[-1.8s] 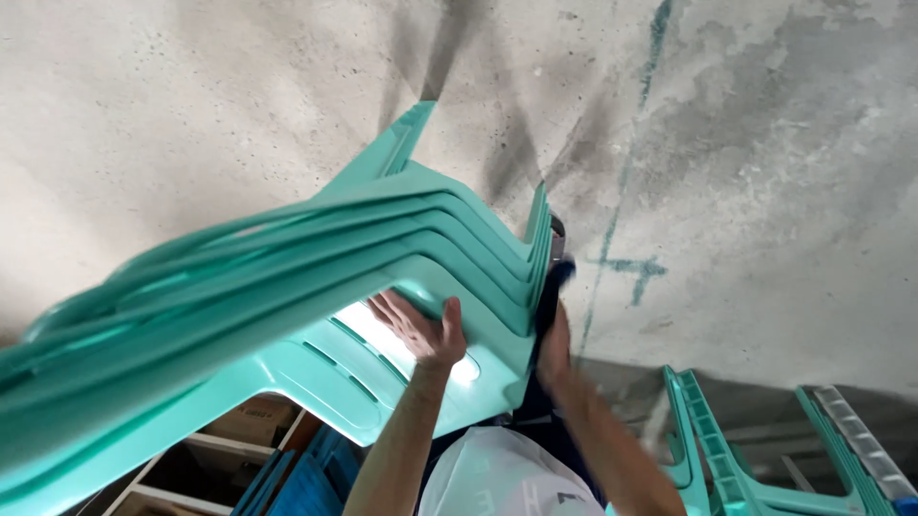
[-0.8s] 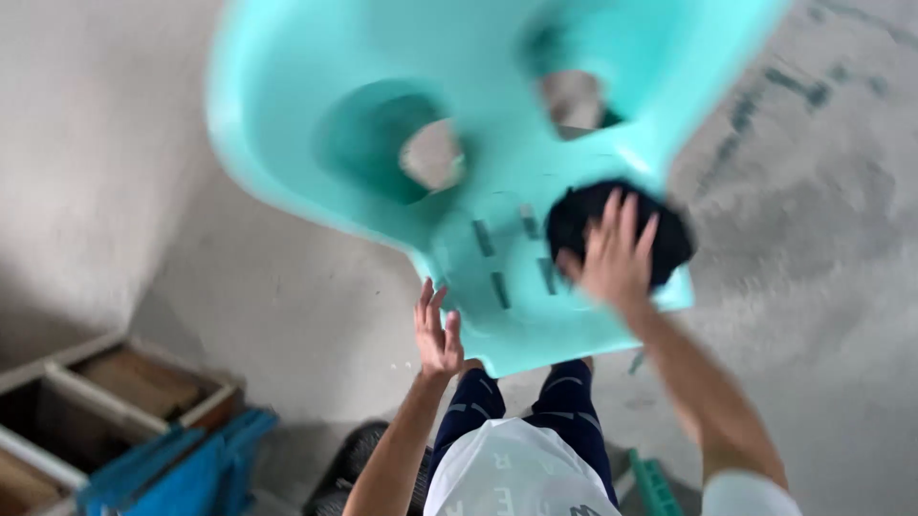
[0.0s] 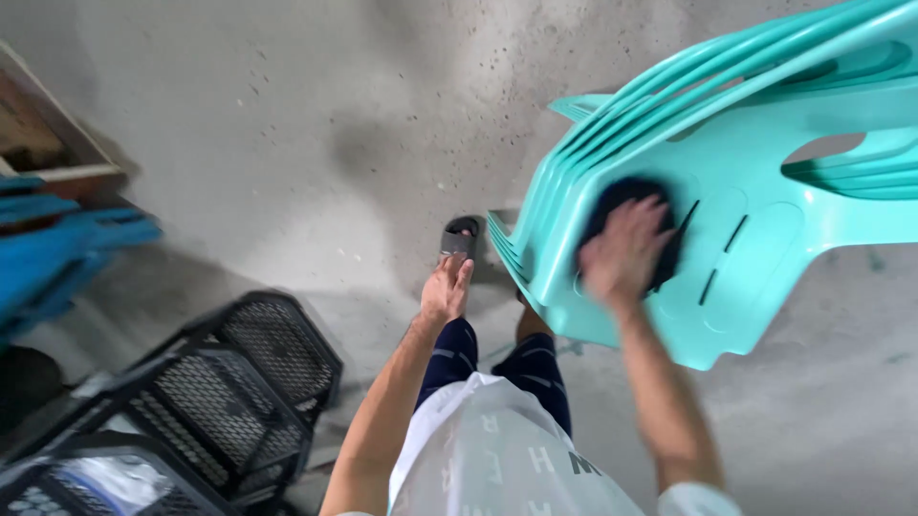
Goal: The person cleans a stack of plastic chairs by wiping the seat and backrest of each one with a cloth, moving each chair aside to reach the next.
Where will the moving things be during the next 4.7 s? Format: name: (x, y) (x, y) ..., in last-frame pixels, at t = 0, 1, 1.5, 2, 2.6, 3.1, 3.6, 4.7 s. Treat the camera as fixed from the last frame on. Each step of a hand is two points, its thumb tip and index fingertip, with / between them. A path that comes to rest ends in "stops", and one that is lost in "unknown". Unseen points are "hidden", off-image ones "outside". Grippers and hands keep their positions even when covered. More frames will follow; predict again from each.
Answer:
dark navy cloth: (631, 232) (641, 240) (695, 188) outside outside (754, 264) (772, 204) (698, 207)
left hand: (468, 263)/(462, 254) (476, 269)/(471, 267) (592, 219)/(544, 192) (594, 218)/(541, 190) (577, 215)/(524, 189) (582, 214)/(532, 187) (583, 222)/(527, 196) (600, 225)/(543, 194)
right hand: (593, 247)/(628, 211) (595, 246)/(634, 212) (643, 195)/(680, 158) (836, 95)/outside outside (746, 254)/(781, 260) (719, 210)/(772, 181) (652, 211)/(701, 179)

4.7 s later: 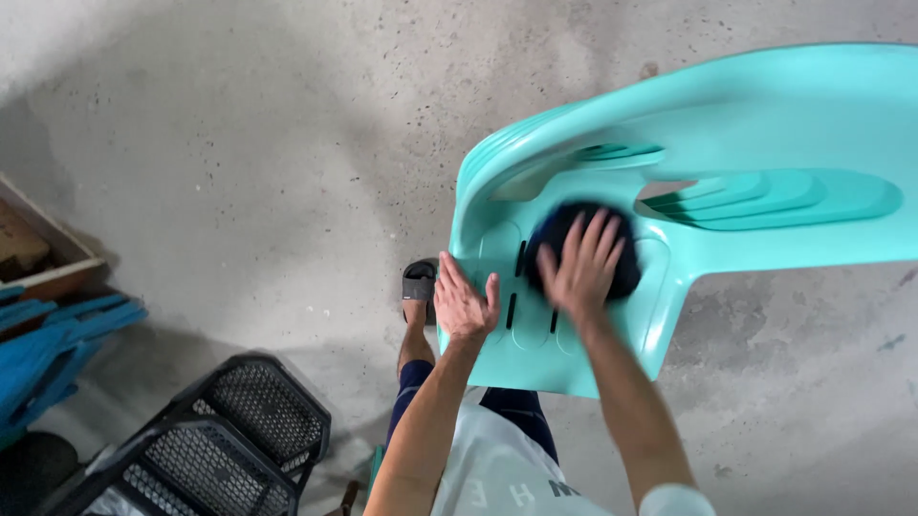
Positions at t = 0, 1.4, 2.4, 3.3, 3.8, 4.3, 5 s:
dark navy cloth: (581, 249) (549, 337) (565, 229) (499, 304) (475, 308) (635, 351) (615, 262)
left hand: (495, 276)/(441, 254) (497, 278)/(444, 255) (388, 308)/(403, 301) (386, 323)/(397, 321) (389, 338)/(396, 330) (408, 336)/(410, 331) (456, 269)/(442, 254)
right hand: (541, 257)/(579, 223) (514, 338)/(549, 305) (523, 225)/(571, 201) (470, 289)/(517, 263) (442, 310)/(474, 276) (587, 351)/(622, 319) (549, 264)/(591, 235)

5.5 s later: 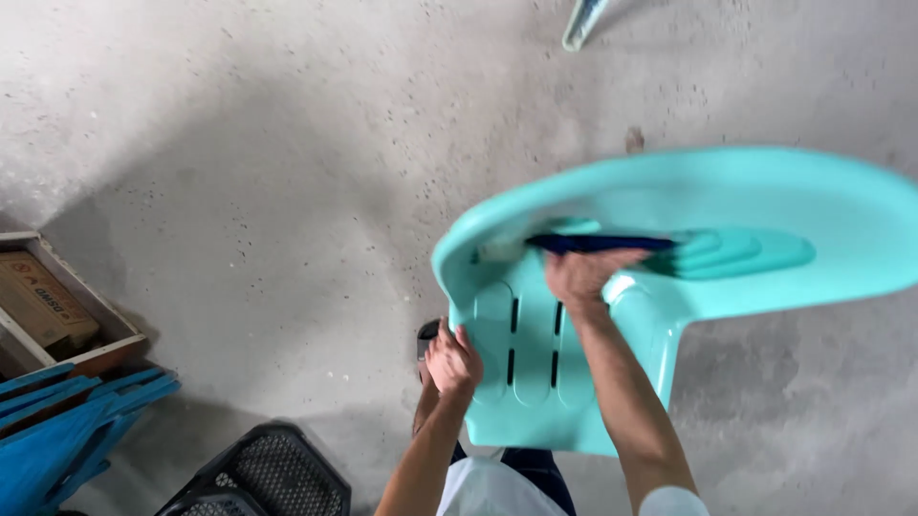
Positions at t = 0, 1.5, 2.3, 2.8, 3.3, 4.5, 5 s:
dark navy cloth: (600, 245) (645, 361) (631, 337) (572, 355) (555, 352) (552, 279) (539, 291)
left hand: (461, 325)/(443, 316) (456, 323)/(440, 314) (464, 326)/(445, 317) (466, 328)/(446, 319) (467, 326)/(447, 317) (472, 326)/(456, 315) (402, 355)/(426, 342)
right hand: (546, 238)/(597, 209) (618, 385)/(648, 361) (585, 343)/(613, 314) (532, 360)/(557, 326) (517, 354)/(539, 319) (510, 290)/(539, 259) (504, 293)/(539, 268)

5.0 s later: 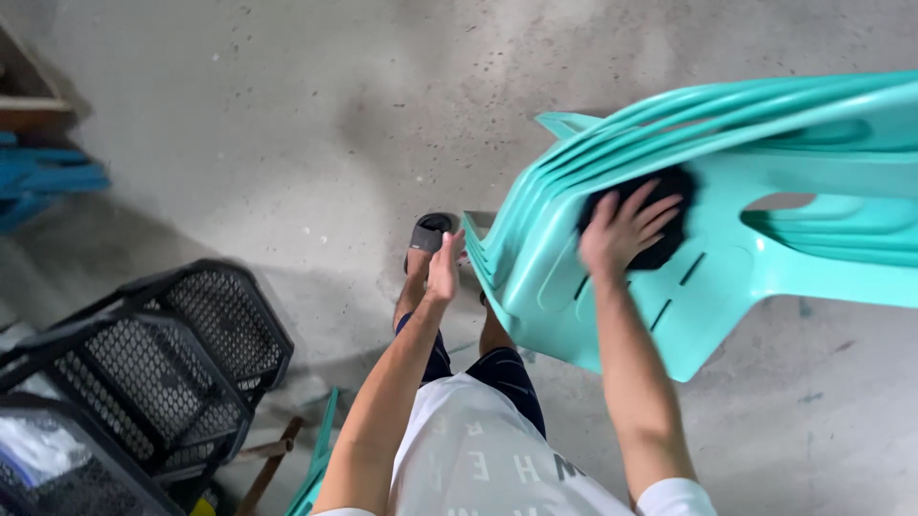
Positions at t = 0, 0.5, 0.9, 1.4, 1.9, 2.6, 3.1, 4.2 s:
dark navy cloth: (640, 215) (615, 229) (637, 340) (632, 350) (603, 333) (621, 278) outside (812, 266)
left hand: (446, 233)/(464, 228) (433, 254)/(443, 257) (421, 258)/(421, 267) (491, 253)/(489, 248) (523, 229)/(499, 209) (533, 235)/(513, 218) (529, 241)/(505, 224) (514, 227)/(496, 211)
right hand: (601, 204)/(647, 190) (577, 224)/(622, 207) (586, 368)/(604, 327) (595, 380)/(604, 339) (570, 357)/(590, 316) (581, 301)/(599, 260) (811, 180)/outside (788, 251)/(844, 282)

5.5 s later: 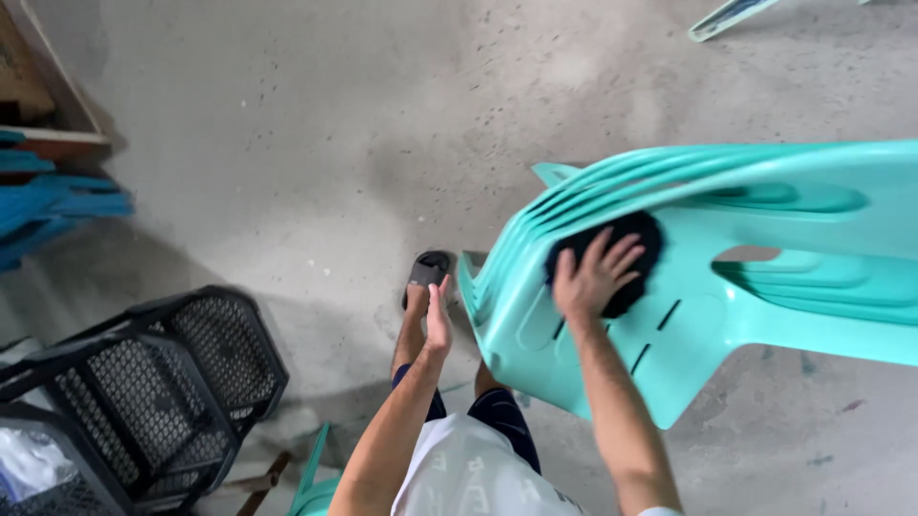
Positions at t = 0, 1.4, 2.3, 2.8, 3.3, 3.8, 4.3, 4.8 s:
dark navy cloth: (605, 261) (500, 264) (474, 281) (494, 328) (570, 356) (638, 370) (617, 357) (610, 350)
left hand: (430, 285)/(449, 274) (521, 260)/(509, 243) (494, 278)/(482, 268) (515, 362)/(488, 320) (583, 406)/(592, 359) (514, 276)/(486, 247) (515, 276)/(494, 250) (521, 276)/(501, 252)
right hand: (551, 267)/(590, 238) (545, 263)/(584, 237) (554, 266)/(587, 239) (555, 254)/(600, 231) (652, 378)/(668, 353) (595, 375)/(626, 343) (581, 371)/(596, 337) (582, 375)/(584, 337)

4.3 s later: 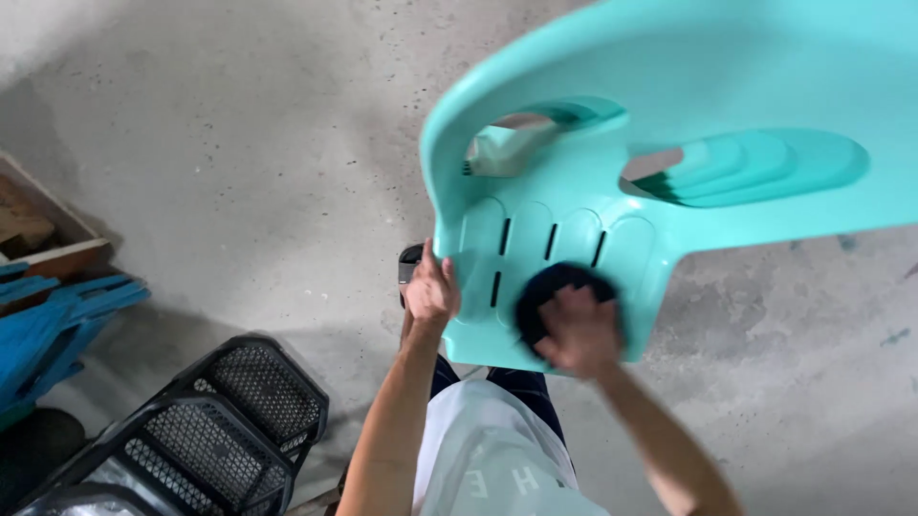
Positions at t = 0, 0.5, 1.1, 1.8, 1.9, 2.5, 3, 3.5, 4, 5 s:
dark navy cloth: (567, 308) (563, 302) (601, 299) (623, 310) (621, 323) (480, 452) (351, 492) outside outside outside
left hand: (447, 258)/(424, 239) (451, 257)/(430, 239) (449, 256)/(430, 238) (445, 250)/(428, 227) (443, 250)/(427, 227) (433, 317)/(443, 299) (469, 475)/(495, 454) outside outside outside
right hand: (534, 332)/(541, 294) (541, 334)/(535, 296) (553, 322)/(573, 276) (623, 296)/(677, 299) (629, 306)/(666, 312) (506, 480)/(499, 447) outside/(362, 493) outside outside outside

